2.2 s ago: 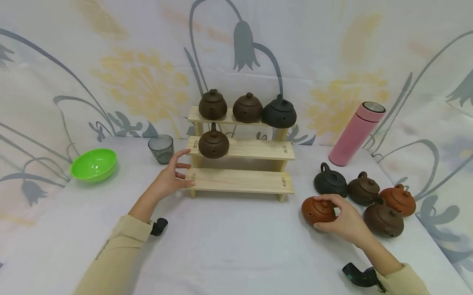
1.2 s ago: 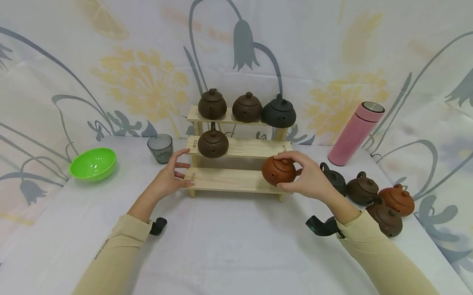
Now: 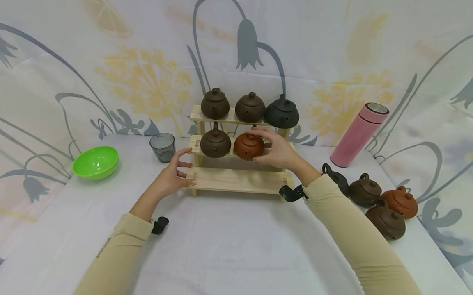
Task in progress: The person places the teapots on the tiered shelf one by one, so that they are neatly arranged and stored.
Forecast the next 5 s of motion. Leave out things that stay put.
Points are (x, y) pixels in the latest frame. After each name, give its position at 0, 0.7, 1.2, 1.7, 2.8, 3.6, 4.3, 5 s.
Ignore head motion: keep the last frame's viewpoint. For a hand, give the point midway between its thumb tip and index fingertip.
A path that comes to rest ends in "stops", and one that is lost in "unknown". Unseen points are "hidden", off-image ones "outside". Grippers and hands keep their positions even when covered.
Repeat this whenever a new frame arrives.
black clay teapot: (338, 181) (338, 181) (338, 181) (338, 181) (338, 181) (332, 186) (319, 188) (318, 188)
right hand: (253, 146) (254, 147) (262, 148) (290, 155) (328, 175) (335, 179) (328, 184) (316, 184)

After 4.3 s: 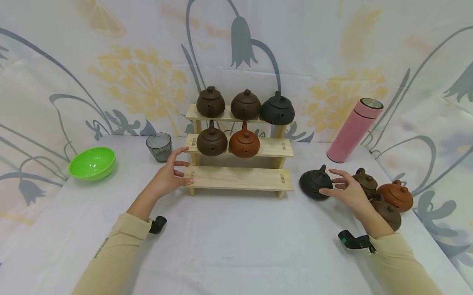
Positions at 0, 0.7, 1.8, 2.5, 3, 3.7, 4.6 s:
black clay teapot: (316, 184) (314, 184) (315, 167) (295, 157) (282, 151) (277, 148) (277, 147)
right hand: (325, 179) (313, 180) (317, 164) (295, 154) (284, 149) (283, 145) (299, 148)

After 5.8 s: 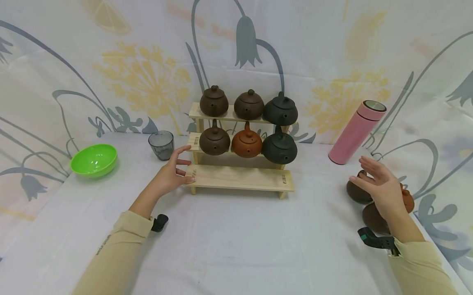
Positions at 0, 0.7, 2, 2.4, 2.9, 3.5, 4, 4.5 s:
dark brown clay teapot: (361, 188) (362, 187) (322, 186) (307, 189) (275, 187) (242, 185) (221, 177) (215, 176)
right hand: (355, 166) (358, 169) (321, 182) (305, 186) (273, 186) (238, 184) (218, 176) (218, 175)

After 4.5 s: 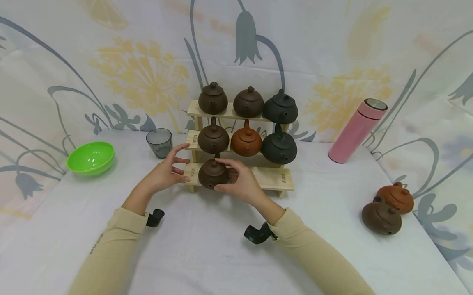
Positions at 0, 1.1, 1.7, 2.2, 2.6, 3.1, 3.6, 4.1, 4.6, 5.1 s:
brown clay teapot: (381, 217) (381, 217) (381, 217) (381, 217) (381, 217) (381, 217) (379, 218) (358, 217) (324, 212) (295, 203)
right hand: (217, 173) (266, 180) (310, 182) (344, 187) (370, 195) (388, 202) (375, 204) (356, 206) (320, 201) (291, 195)

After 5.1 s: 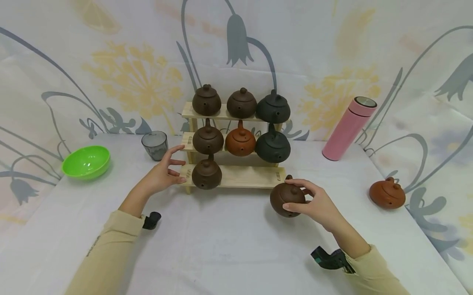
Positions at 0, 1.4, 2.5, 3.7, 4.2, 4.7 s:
brown clay teapot: (287, 199) (238, 174) stops
red-brown clay teapot: (387, 194) (387, 194) (387, 194) (387, 194) (378, 193) (368, 191)
right hand: (286, 193) (243, 170) (342, 178) (391, 184) unknown

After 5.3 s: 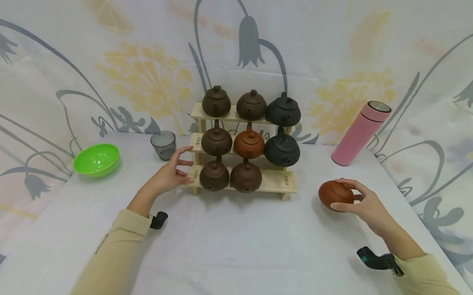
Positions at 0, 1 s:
red-brown clay teapot: (336, 195) (283, 186)
right hand: (334, 190) (283, 185)

